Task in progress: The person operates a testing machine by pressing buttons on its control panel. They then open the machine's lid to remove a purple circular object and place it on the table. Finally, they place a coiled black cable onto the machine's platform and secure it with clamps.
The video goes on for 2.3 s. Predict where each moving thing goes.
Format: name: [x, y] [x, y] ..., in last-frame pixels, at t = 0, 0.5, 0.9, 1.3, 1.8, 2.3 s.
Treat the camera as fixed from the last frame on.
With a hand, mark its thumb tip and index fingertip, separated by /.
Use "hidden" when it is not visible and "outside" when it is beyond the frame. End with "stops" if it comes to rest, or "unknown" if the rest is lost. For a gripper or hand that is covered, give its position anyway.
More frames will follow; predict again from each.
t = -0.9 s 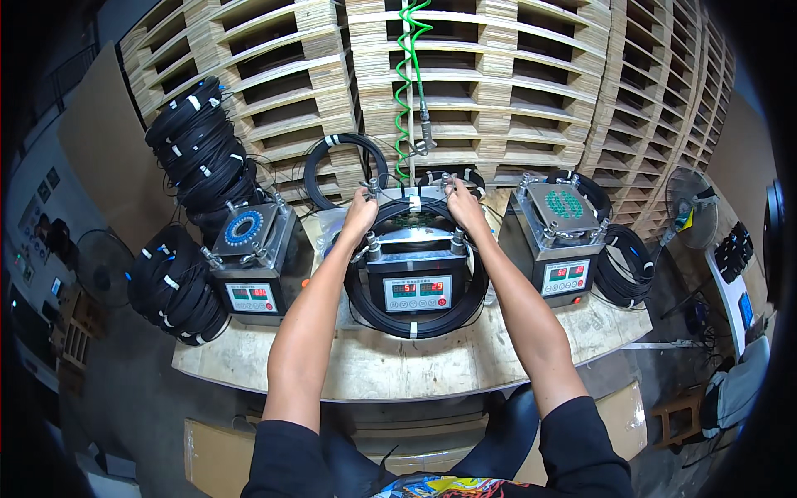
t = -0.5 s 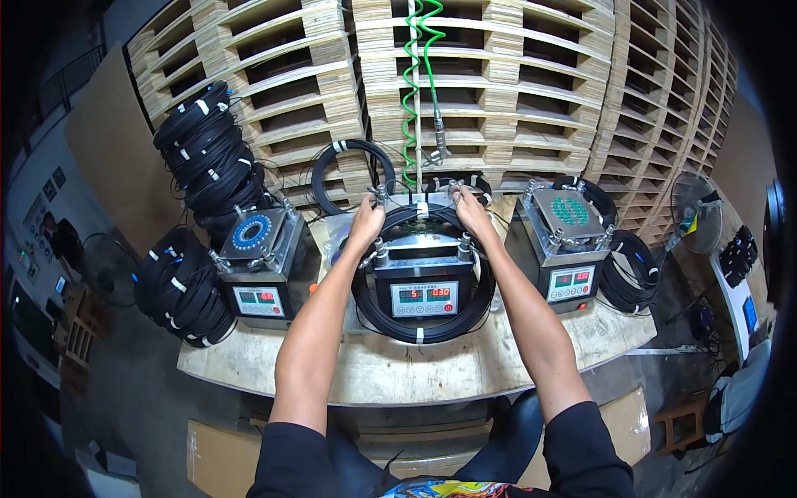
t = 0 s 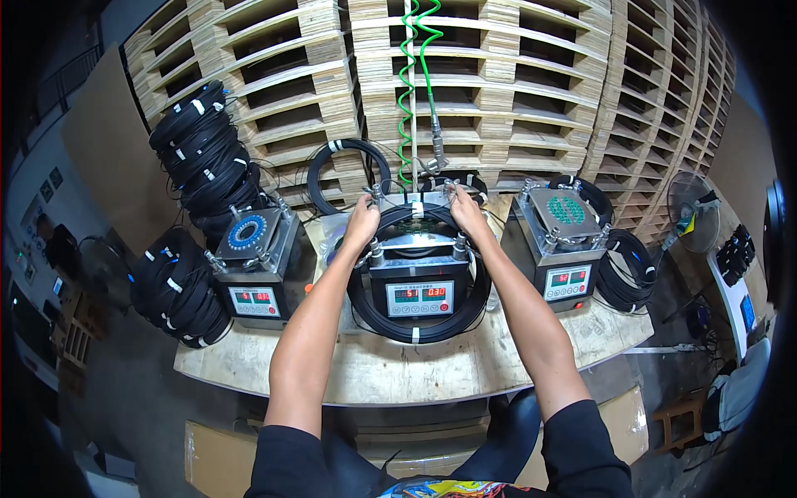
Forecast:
right hand: [450, 193]/[448, 185] [446, 196]/[451, 184] [447, 196]/[451, 186] [451, 197]/[455, 191] [448, 175]/[456, 191] [451, 180]/[449, 175]

